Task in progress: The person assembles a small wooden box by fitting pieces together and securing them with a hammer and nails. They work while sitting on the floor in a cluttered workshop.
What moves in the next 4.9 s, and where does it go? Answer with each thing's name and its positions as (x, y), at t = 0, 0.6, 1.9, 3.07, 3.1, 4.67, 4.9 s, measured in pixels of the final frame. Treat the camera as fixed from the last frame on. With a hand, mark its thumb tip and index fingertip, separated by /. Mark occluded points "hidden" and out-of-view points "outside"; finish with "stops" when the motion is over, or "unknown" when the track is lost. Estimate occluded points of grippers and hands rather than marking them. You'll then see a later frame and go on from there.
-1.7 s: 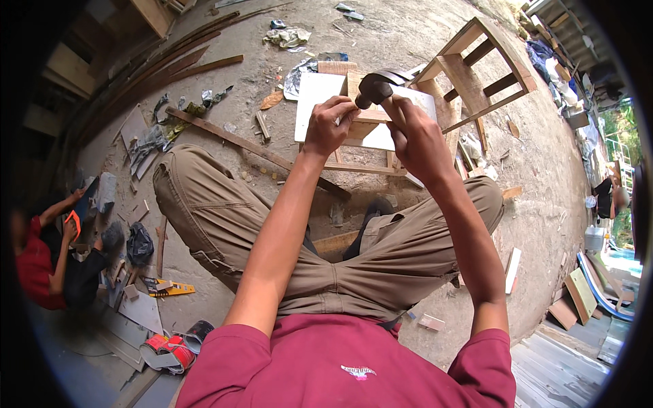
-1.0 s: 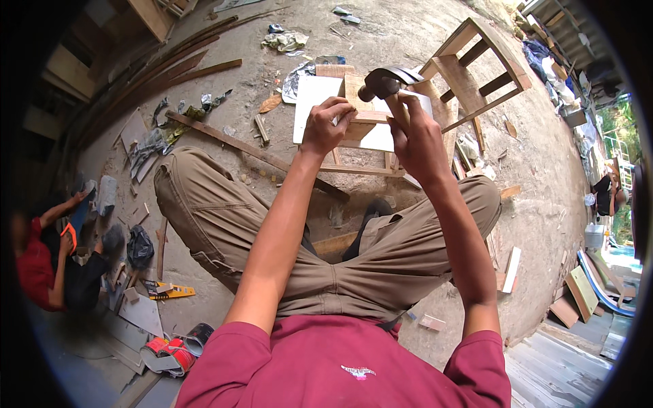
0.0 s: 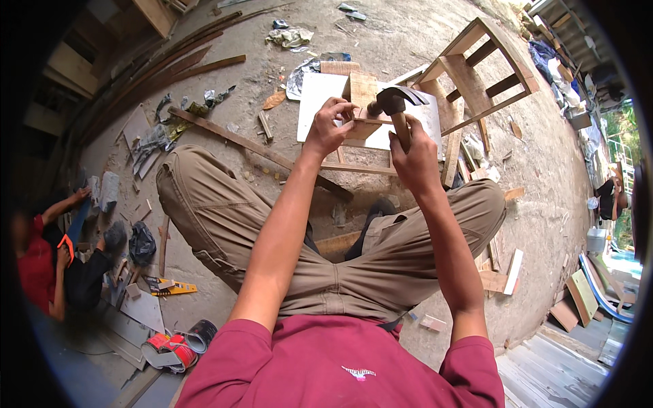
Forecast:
claw hammer with wooden handle: (397, 115) (400, 112) (411, 72) (400, 106) (401, 106) (393, 100) (391, 100)
left hand: (355, 124)/(357, 108) (356, 124)/(358, 108) (358, 122)/(359, 108) (361, 119)/(362, 104) (361, 119)/(362, 104) (373, 120)/(372, 116) (370, 120)/(371, 116)
right hand: (396, 136)/(403, 121) (396, 131)/(403, 115) (407, 100)/(414, 72) (397, 129)/(407, 101) (398, 127)/(407, 100) (389, 113)/(398, 106) (385, 115)/(396, 108)

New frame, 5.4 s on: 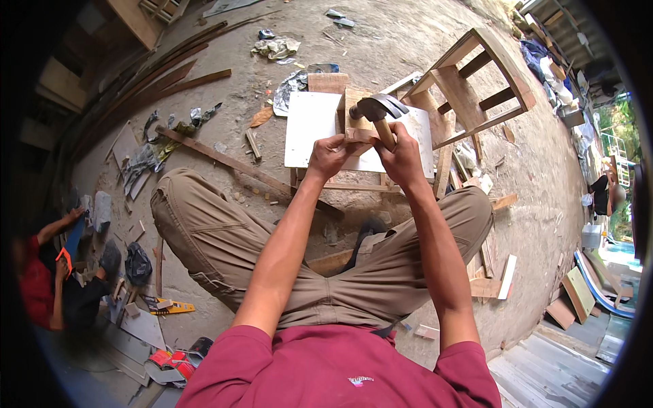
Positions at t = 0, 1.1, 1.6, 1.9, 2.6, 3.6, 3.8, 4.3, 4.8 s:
claw hammer with wooden handle: (381, 122) (398, 131) (388, 130) (390, 130) (361, 107) (366, 99) (377, 98) (387, 82) (396, 113)
left hand: (358, 145)/(359, 138) (355, 133)/(320, 112) (344, 126)/(310, 127) (344, 131)/(349, 155) (346, 131)/(353, 157) (345, 129)/(352, 152) (341, 130)/(346, 151) (344, 131)/(345, 158) (341, 135)/(345, 158)
right hand: (373, 138)/(385, 131) (389, 140)/(393, 138) (382, 146)/(390, 131) (384, 141)/(389, 140) (363, 117)/(368, 129) (370, 111)/(371, 120) (377, 104)/(379, 128) (376, 99)/(374, 120) (396, 119)/(391, 141)

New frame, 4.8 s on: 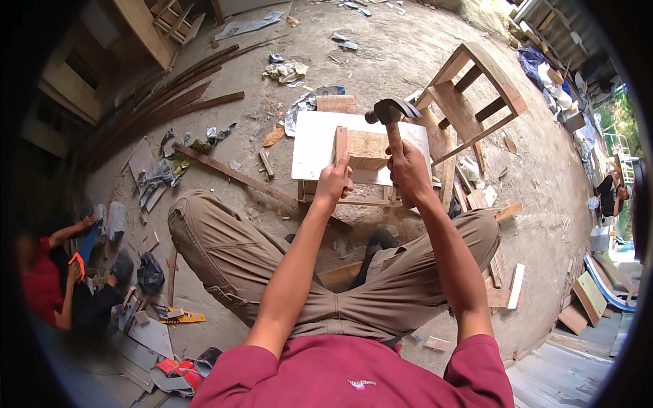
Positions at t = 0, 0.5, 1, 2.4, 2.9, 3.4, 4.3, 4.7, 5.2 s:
claw hammer with wooden handle: (393, 129) (378, 156) (390, 166) (405, 137) (407, 133) (404, 148) (404, 161) (431, 170) (427, 235)
small wooden box with reddish strip: (363, 149) (357, 166) (357, 166) (357, 166) (363, 149) (359, 170) (363, 162) (369, 154) (371, 153)
left hand: (345, 151)/(349, 173) (351, 126)/(347, 121) (391, 173)/(389, 142) (339, 103)/(351, 102) (353, 155)/(337, 136) (351, 173)/(327, 147) (349, 162)/(338, 147) (353, 142)/(347, 132) (333, 186)/(337, 188)
right hand: (393, 134)/(390, 155) (379, 170)/(375, 184) (366, 170)/(367, 157) (387, 147)/(392, 143) (391, 137)/(391, 149) (387, 154)/(390, 164) (389, 169)/(396, 180) (419, 166)/(417, 184) (425, 235)/(435, 236)

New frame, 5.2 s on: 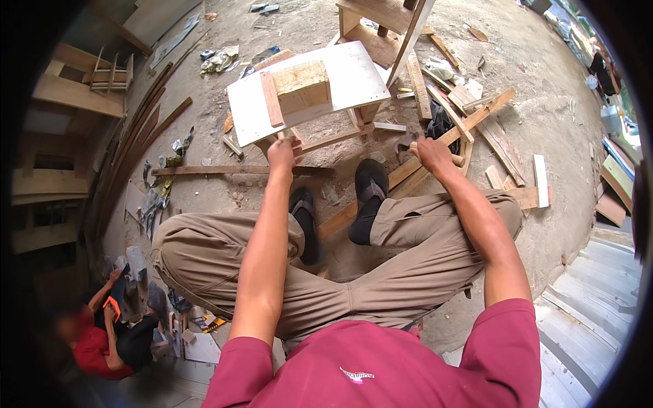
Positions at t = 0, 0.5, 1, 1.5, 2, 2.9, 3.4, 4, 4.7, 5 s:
claw hammer with wooden handle: (413, 149) (423, 171) (422, 183) (422, 183) (422, 183) (422, 183) (425, 180) (420, 174) (385, 92) (363, 105)
small metal nail: hidden hidden hidden hidden hidden (375, 134) (377, 153) (404, 145) (251, 75) (268, 89)
left hand: (287, 137)/(294, 137) (359, 155)/(357, 154) (366, 154)/(366, 155) (355, 165)/(358, 167) (358, 164)/(359, 167) (377, 146)/(377, 133) (375, 151)/(374, 148) (400, 147)/(399, 143) (242, 76)/(246, 71) (269, 92)/(269, 88)
right hand: (410, 150)/(423, 147) (431, 174)/(431, 167) (437, 133)/(443, 135) (437, 128)/(438, 128) (438, 126)/(437, 128) (376, 135)/(374, 139) (430, 182)/(434, 180) (414, 179)/(422, 176) (379, 78)/(382, 79) (354, 88)/(359, 88)

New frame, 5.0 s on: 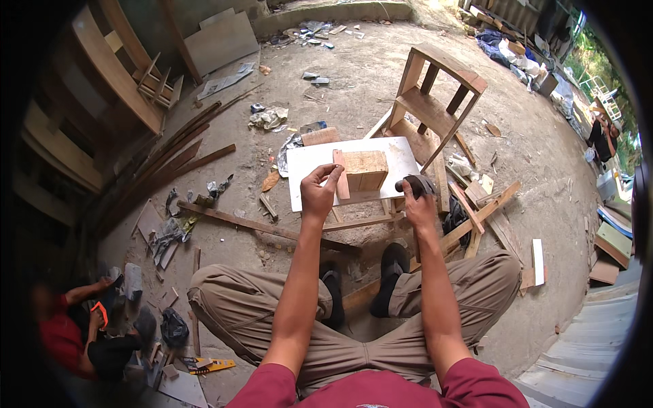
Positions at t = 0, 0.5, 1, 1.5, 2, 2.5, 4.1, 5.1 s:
claw hammer with wooden handle: (416, 199) (402, 196) (403, 203) (407, 203) (414, 192) (365, 144) (355, 138) (356, 154)
left hand: (339, 169)/(338, 165) (335, 159)/(333, 155) (343, 160)/(339, 156) (341, 163)/(339, 157) (341, 165)/(339, 160) (340, 165)/(339, 160) (345, 166)/(344, 160) (357, 178)/(336, 158)
right hand: (406, 181)/(407, 182) (393, 186)/(396, 186) (400, 187)/(402, 199) (402, 188)/(405, 206) (409, 178)/(407, 183) (352, 142)/(354, 143) (339, 140)/(342, 138) (346, 150)/(350, 149)

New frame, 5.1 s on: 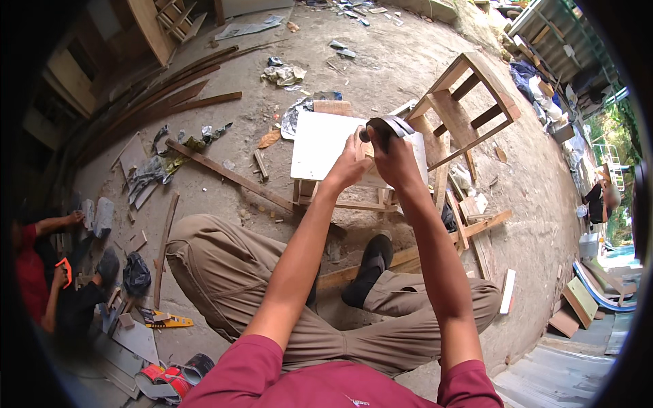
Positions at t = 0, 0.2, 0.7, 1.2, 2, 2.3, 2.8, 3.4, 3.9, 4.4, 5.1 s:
claw hammer with wooden handle: (386, 138) (390, 130) (402, 127) (393, 143) (416, 165) (411, 193) (389, 205) (391, 198) (382, 188) (379, 185) (386, 200)
small wooden box with reddish strip: (368, 155) (371, 151) (375, 151) (372, 155) (370, 179) (369, 176) (366, 176) (331, 171) (344, 175) (346, 177) (328, 173)
left hand: (367, 161)/(348, 134) (369, 161)/(354, 135) (367, 160)/(351, 135) (369, 159)/(356, 134) (354, 161)/(361, 144) (362, 143)/(342, 121) (381, 160)/(368, 151) (346, 169)/(334, 161) (352, 178)/(337, 169) (351, 178)/(338, 172) (344, 166)/(336, 155)
right hand: (371, 130)/(372, 130) (373, 120)/(379, 125) (383, 117)/(385, 120) (388, 127)/(388, 123) (402, 155)/(399, 150) (402, 176)/(402, 172) (383, 188)/(377, 193) (393, 182)/(388, 184) (379, 172)/(376, 170) (372, 174)/(373, 169) (378, 182)/(377, 183)

